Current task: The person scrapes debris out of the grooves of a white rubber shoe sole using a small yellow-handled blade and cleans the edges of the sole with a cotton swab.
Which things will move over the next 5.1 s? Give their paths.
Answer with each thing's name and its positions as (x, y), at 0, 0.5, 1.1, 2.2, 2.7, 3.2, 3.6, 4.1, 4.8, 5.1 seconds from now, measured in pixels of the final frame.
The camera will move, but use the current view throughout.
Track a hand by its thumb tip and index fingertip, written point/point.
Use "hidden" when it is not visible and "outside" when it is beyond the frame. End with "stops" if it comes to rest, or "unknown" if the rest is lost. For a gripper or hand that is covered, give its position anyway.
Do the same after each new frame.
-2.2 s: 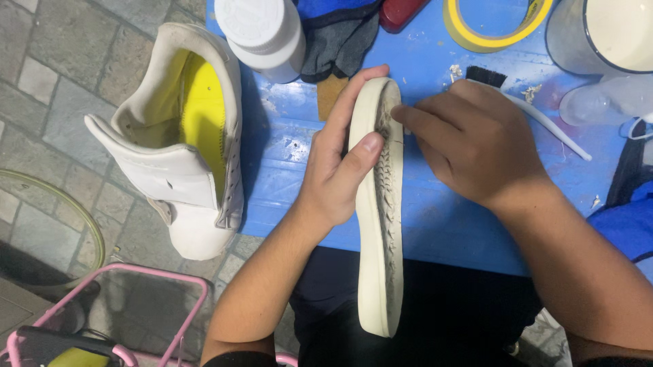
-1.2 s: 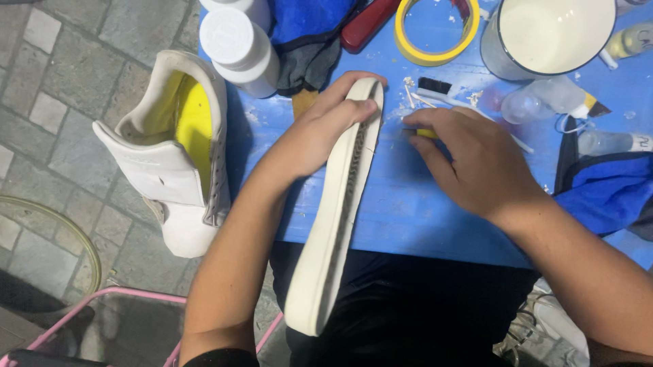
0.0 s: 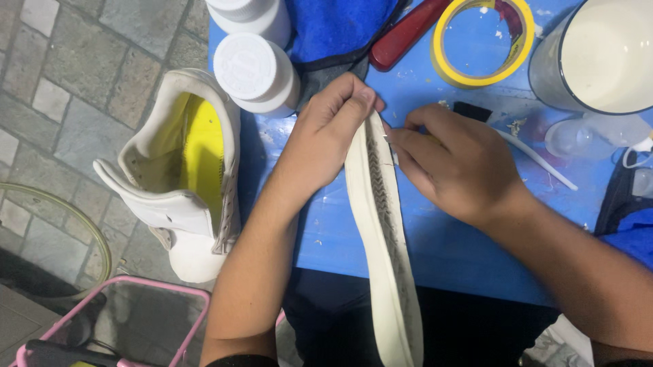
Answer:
small yellow-handled blade: (406, 133) (415, 134) (425, 135) hidden hidden hidden hidden hidden hidden hidden
right hand: (399, 152)/(392, 133) (396, 146)/(396, 136) (396, 151)/(385, 138) (400, 155)/(386, 138) (398, 156)/(383, 133) (403, 153)/(383, 134) (405, 146)/(382, 128) (417, 114)/(401, 100) (401, 149)/(385, 132) (405, 150)/(387, 135)

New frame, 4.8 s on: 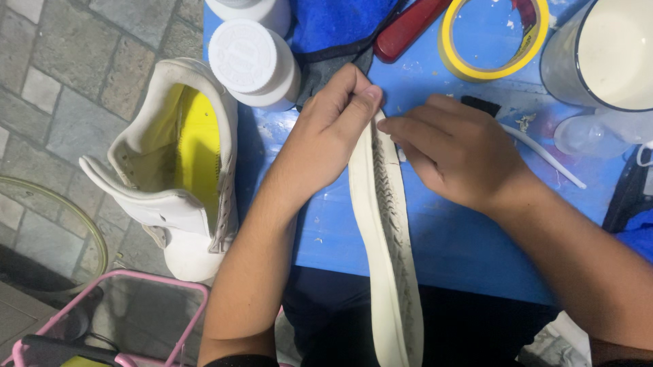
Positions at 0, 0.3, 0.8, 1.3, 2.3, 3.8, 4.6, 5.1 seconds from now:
white rubber shoe sole: (387, 238) (388, 238) (387, 239) (386, 238) (387, 239) (389, 237) (379, 232) (381, 213)
small yellow-handled blade: hidden hidden hidden hidden hidden hidden (442, 105) (447, 134)
left hand: (375, 87)/(369, 105) (377, 89)/(369, 105) (374, 88)/(367, 105) (377, 88)/(369, 104) (378, 91)/(371, 105) (380, 91)/(368, 106) (384, 103)/(396, 109) (382, 111)/(405, 88)
right hand: (403, 143)/(387, 125) (407, 145)/(388, 129) (408, 142)/(382, 120) (414, 122)/(394, 105) (415, 139)/(387, 123) (425, 117)/(402, 102) (425, 111)/(425, 79) (409, 136)/(419, 136)

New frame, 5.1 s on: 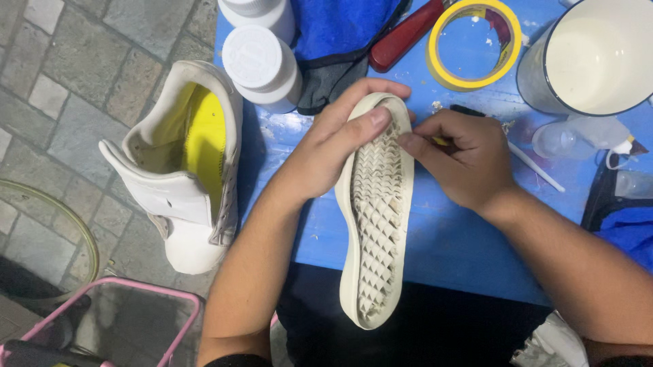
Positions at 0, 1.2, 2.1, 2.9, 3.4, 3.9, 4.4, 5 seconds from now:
white rubber shoe sole: (377, 211) (356, 222) (357, 230) (358, 231) (361, 231) (371, 233) (375, 229) (374, 228)
small yellow-handled blade: (439, 141) (432, 136) (430, 143) hidden hidden (425, 145) (415, 144) hidden
left hand: (380, 114)/(400, 97) (401, 126)/(397, 160) (396, 123)/(403, 155) (397, 121)/(404, 153) (398, 120)/(405, 154) (393, 116)/(397, 149) (391, 108)/(395, 143) (388, 110)/(395, 144)
right hand: (404, 142)/(414, 143) (420, 142)/(423, 128) (420, 140)/(421, 133) (418, 147)/(421, 142) (416, 147)/(422, 140) (421, 154)/(422, 140) (419, 148)/(409, 134) (417, 148)/(407, 133)

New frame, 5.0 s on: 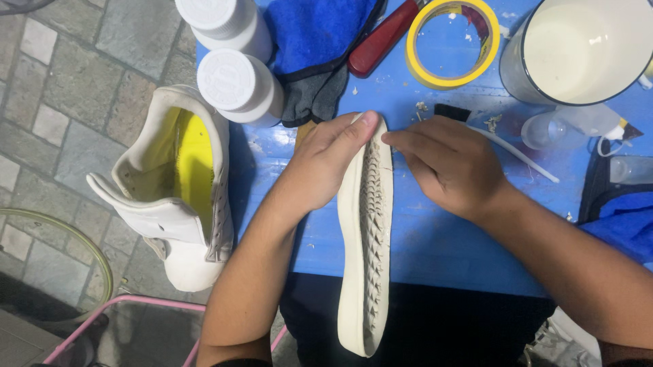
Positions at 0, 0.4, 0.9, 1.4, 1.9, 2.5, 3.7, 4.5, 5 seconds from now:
left hand: (368, 115)/(380, 147) (368, 116)/(383, 145) (373, 118)/(386, 146) (368, 116)/(387, 136) (371, 116)/(387, 140) (370, 115)/(384, 144) (370, 114)/(384, 144) (370, 116)/(389, 140) (379, 126)/(382, 138)
right hand: (403, 149)/(390, 136) (408, 135)/(395, 122) (440, 109)/(437, 101) (402, 142)/(396, 130) (410, 148)/(383, 124) (413, 127)/(402, 110) (413, 128)/(405, 116) (413, 139)/(387, 121) (397, 137)/(404, 127)

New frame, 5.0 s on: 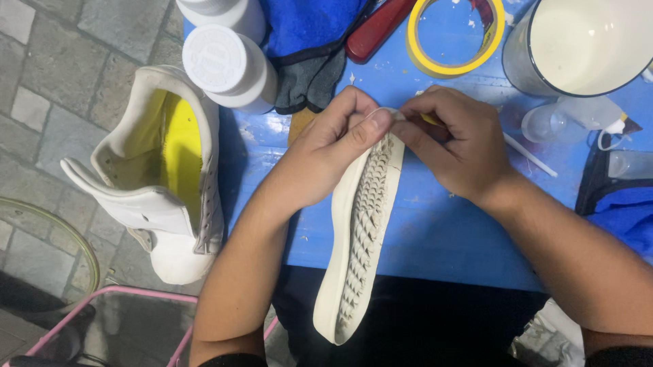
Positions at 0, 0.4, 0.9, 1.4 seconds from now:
white rubber shoe sole: (357, 224) (356, 221) (319, 272) (313, 285)
small yellow-handled blade: (426, 119) (432, 120) (405, 144) (410, 160)
left hand: (381, 115)/(383, 128) (310, 233)/(327, 191) (405, 266)/(294, 216) (381, 245)/(320, 199)
right hand: (399, 127)/(406, 118) (415, 126)/(424, 128) (388, 150)/(401, 156) (403, 171)/(403, 154)

